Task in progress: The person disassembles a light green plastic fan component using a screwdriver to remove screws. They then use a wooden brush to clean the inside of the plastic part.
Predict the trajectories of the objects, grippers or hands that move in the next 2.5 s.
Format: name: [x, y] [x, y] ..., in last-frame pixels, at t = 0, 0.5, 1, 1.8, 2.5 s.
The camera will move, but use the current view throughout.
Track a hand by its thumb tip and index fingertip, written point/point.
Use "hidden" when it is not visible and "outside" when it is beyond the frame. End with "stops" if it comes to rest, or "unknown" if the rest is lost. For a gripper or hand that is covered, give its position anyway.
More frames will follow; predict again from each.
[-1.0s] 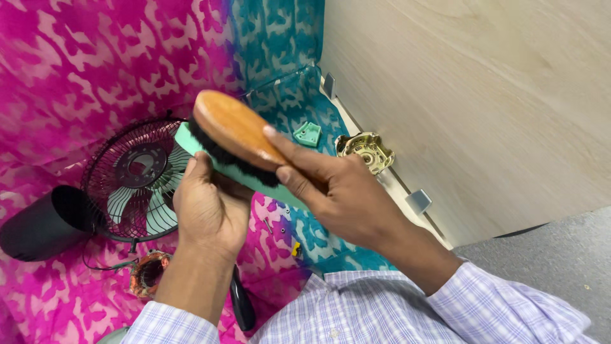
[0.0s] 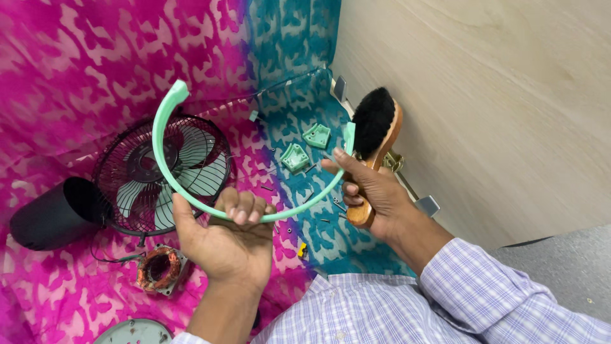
wooden brush with black bristles: [376, 139] [357, 117] [330, 150] [377, 116] [324, 129]
curved light green plastic fan bracket: [229, 216] [206, 230] [209, 218] [267, 224] [270, 230]
left hand: [170, 197]/[227, 214] [167, 189]/[181, 196] [176, 171]/[193, 181] [222, 200]/[188, 168] [303, 181]/[298, 208]
right hand: [339, 153]/[334, 164] [339, 153]/[353, 166] [330, 172]/[363, 168] [368, 128]/[359, 146] [360, 150]/[359, 190]

